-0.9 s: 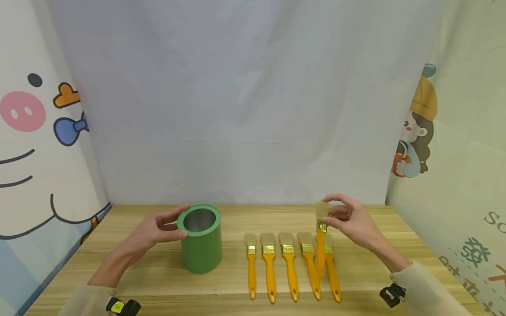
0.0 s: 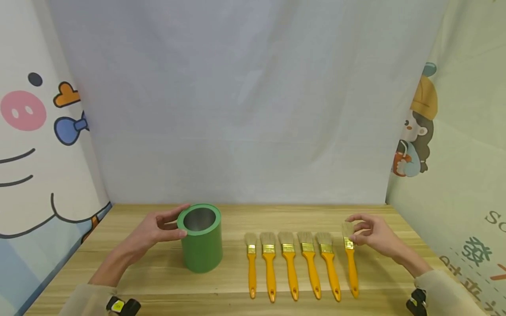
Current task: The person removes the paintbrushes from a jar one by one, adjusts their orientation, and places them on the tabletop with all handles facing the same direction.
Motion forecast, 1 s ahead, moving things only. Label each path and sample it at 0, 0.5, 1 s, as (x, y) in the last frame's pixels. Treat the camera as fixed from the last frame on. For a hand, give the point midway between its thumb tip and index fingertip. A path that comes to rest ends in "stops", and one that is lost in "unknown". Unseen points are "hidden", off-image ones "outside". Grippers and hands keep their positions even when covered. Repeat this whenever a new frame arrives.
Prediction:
right hand: (338, 224) (335, 234) (333, 235)

